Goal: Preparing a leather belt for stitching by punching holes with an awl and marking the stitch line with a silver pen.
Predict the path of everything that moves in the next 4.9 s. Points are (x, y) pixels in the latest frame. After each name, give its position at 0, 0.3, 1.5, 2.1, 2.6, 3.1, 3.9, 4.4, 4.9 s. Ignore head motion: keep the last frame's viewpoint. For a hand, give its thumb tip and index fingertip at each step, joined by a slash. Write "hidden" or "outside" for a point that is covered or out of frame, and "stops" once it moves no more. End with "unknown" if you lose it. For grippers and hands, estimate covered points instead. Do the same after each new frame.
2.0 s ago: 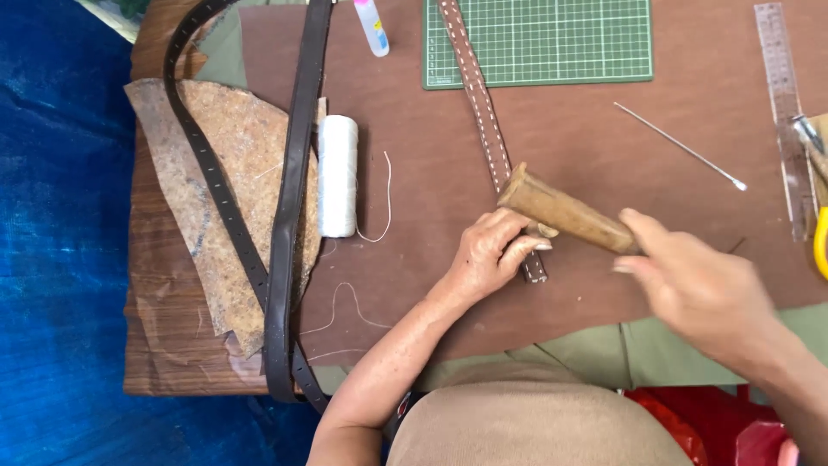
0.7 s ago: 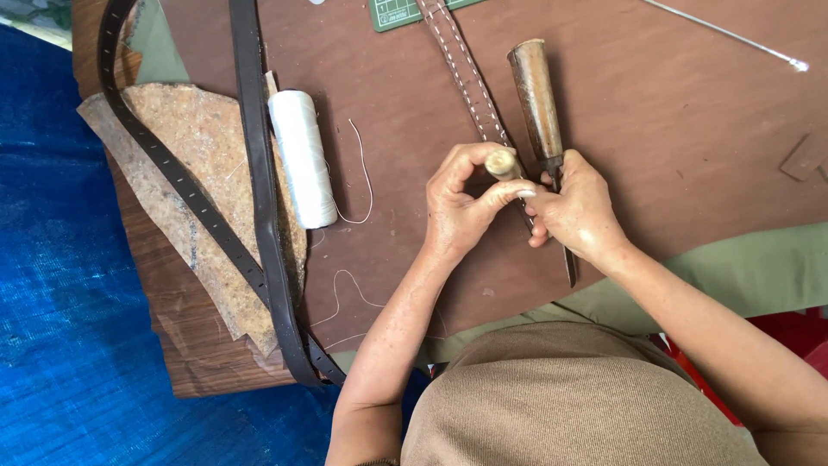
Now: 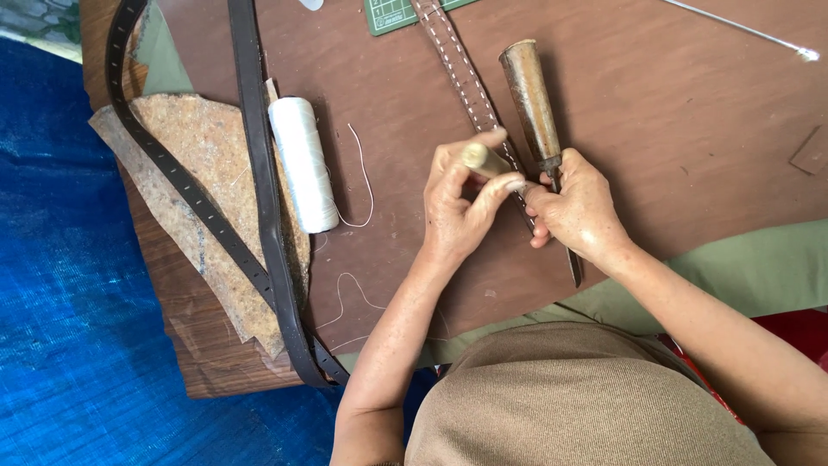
wooden-handled awl: (489, 163) (495, 173) (450, 150) (435, 145) (450, 148) (463, 150) (498, 151) (497, 155) (498, 158)
chisel with thick wooden handle: (543, 136) (541, 136) (541, 137) (542, 137) (542, 137) (541, 137) (590, 80) (564, 99) (797, 50)
left hand: (521, 178)/(496, 133) (519, 190)/(507, 158) (474, 165)/(461, 131) (458, 156)/(443, 124) (472, 161)/(456, 121) (484, 164)/(471, 121) (509, 166)/(505, 143) (509, 171)/(502, 149) (507, 173)/(502, 148)
right hand: (530, 190)/(539, 182) (529, 190)/(540, 184) (524, 184)/(540, 183) (523, 184)/(539, 183) (523, 185)/(540, 183) (522, 186)/(540, 183) (593, 152)/(610, 117) (640, 184)/(636, 134) (763, 129)/(764, 174)

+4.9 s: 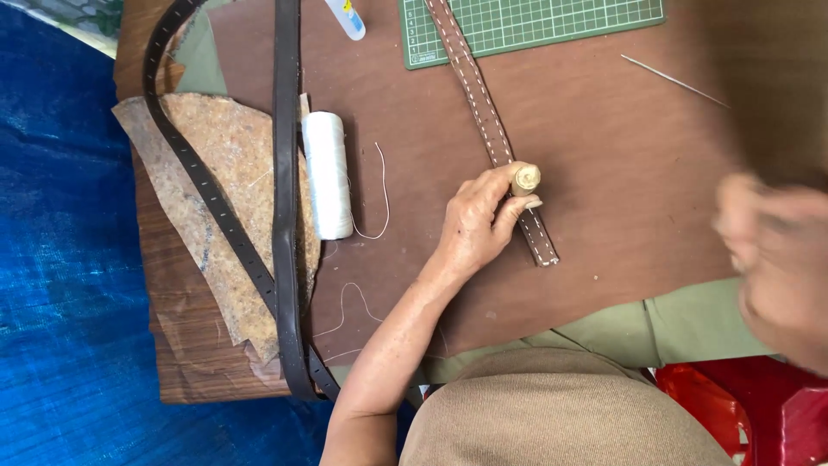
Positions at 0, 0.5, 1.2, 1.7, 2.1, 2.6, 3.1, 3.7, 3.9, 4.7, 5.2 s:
wooden-handled awl: (524, 183) (525, 183) (521, 182) (524, 183) (530, 174) (534, 174) (521, 183) (529, 175) (547, 169) (569, 159) (598, 170)
chisel with thick wooden handle: (776, 123) (603, 114) (585, 125) stops
left hand: (531, 197)/(529, 174) (534, 200)/(530, 176) (538, 198)/(529, 169) (520, 208)/(502, 172) (526, 211)/(503, 172) (527, 211)/(502, 172) (525, 212)/(502, 172) (532, 226)/(502, 172) stops
right hand: (750, 182)/(750, 219) (615, 171)/(630, 128) (530, 214)/(543, 168) (505, 188)/(514, 168) (507, 183)/(535, 164) (557, 164)/(551, 159) (558, 183)/(527, 181) (520, 174)/(504, 155) (520, 169)/(530, 131) (552, 174)/(580, 131) (590, 191)/(613, 159)

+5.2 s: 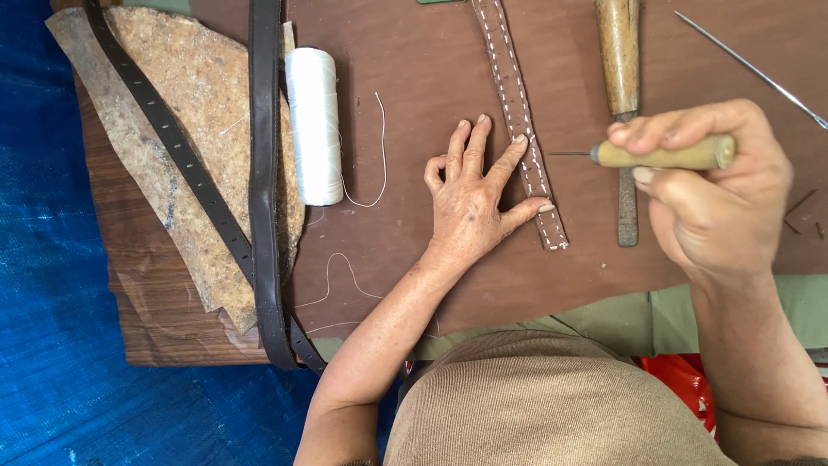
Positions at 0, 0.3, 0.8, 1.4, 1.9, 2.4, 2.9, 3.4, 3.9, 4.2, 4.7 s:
wooden-handled awl: (649, 154) (662, 194) (629, 209) (613, 196) (607, 197) (605, 195) (588, 201) (573, 203) (556, 174) (553, 161) (525, 175)
left hand: (547, 204)/(522, 143) (549, 216)/(523, 142) (550, 223)/(521, 143) (548, 224)/(522, 143) (549, 222)/(521, 143) (549, 224)/(521, 143) (547, 222)/(521, 142) (546, 228)/(533, 143) (561, 203)/(559, 164) (567, 190)/(559, 155) (545, 195)/(542, 159)
right hand: (632, 177)/(675, 144) (652, 202)/(690, 183) (616, 210)/(650, 202) (601, 191)/(634, 186) (595, 192)/(626, 187) (591, 189)/(618, 184) (564, 198)/(586, 192) (541, 196)/(557, 190) (571, 189)/(586, 137) (614, 151)/(652, 119) (536, 215)/(546, 188)

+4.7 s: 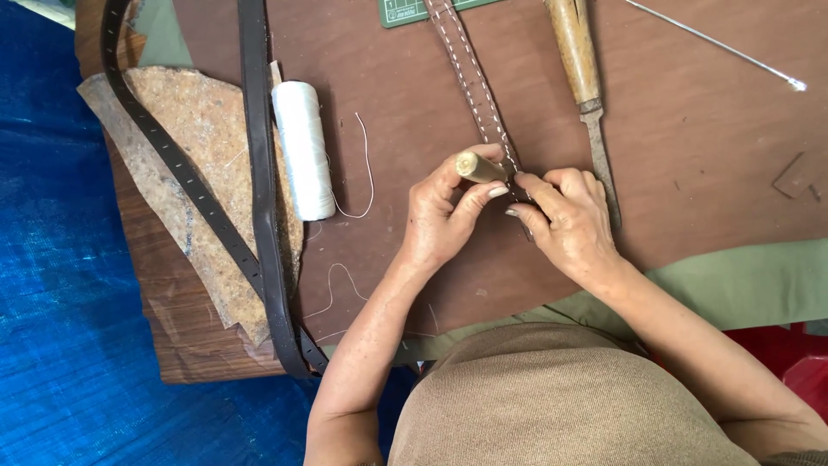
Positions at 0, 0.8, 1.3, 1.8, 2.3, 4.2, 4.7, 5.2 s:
wooden-handled awl: (483, 168) (466, 166) (477, 169) (478, 169) (479, 168) (517, 173) (518, 176) (520, 187)
chisel with thick wooden handle: (586, 87) (586, 87) (586, 87) (586, 87) (586, 87) (640, 130) outside (586, 186)
left hand: (504, 185)/(496, 152) (486, 182)/(477, 144) (493, 184)/(490, 141) (495, 185)/(492, 144) (495, 184)/(492, 147) (522, 195)/(526, 169) (522, 193)/(525, 167) (524, 200)/(518, 193)
right hand: (515, 208)/(520, 180) (511, 212)/(521, 176) (512, 211)/(522, 175) (511, 211)/(522, 174) (512, 211)/(522, 175) (699, 198)/(700, 158) (804, 194)/(764, 175) (624, 223)/(621, 167)

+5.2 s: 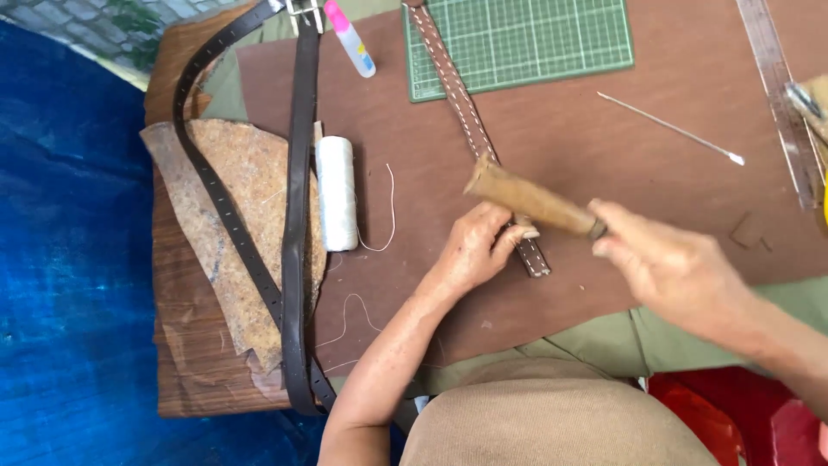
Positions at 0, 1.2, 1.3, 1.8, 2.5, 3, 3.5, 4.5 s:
wooden-handled awl: (523, 221) (527, 220) (527, 221) (540, 237) (560, 251) (543, 241) stops
chisel with thick wooden handle: (576, 220) (604, 168) stops
brown leather belt with white stitching: (477, 136) (489, 155) (478, 157) stops
left hand: (526, 232)/(521, 227) (480, 232)/(488, 227) (488, 229)/(497, 225) (504, 234)/(504, 229) stops
right hand: (608, 252)/(602, 207) (536, 223)/(524, 203) (537, 226)/(524, 204) (551, 245)/(535, 226) (556, 282)/(596, 249) (566, 261)/(535, 235) (537, 267)/(566, 243) (551, 271)/(570, 253)

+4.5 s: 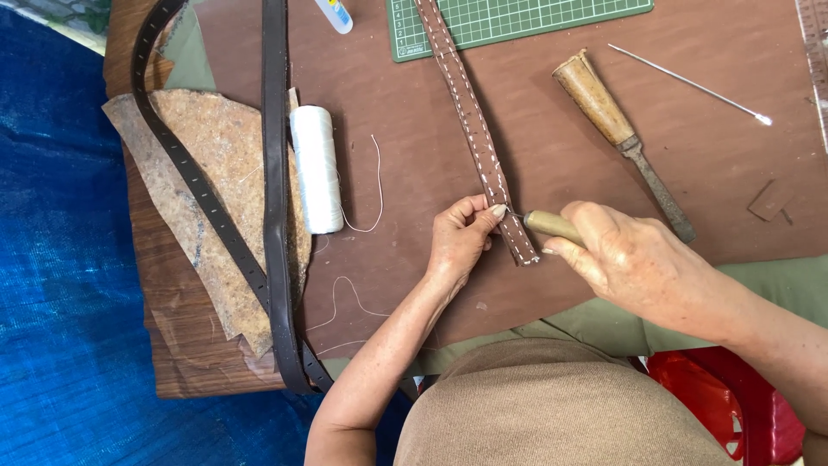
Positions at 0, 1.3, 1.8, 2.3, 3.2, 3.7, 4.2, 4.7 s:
wooden-handled awl: (552, 225) (558, 217) (554, 208) (558, 197) (554, 198) (561, 211) (587, 192) (579, 181)
right hand: (555, 254)/(578, 234) (547, 242)/(552, 214) (557, 207)/(578, 208) (559, 205)/(572, 184) (545, 208)/(564, 173) (582, 230)/(567, 210) (592, 201)/(605, 186) (595, 181)/(604, 159)

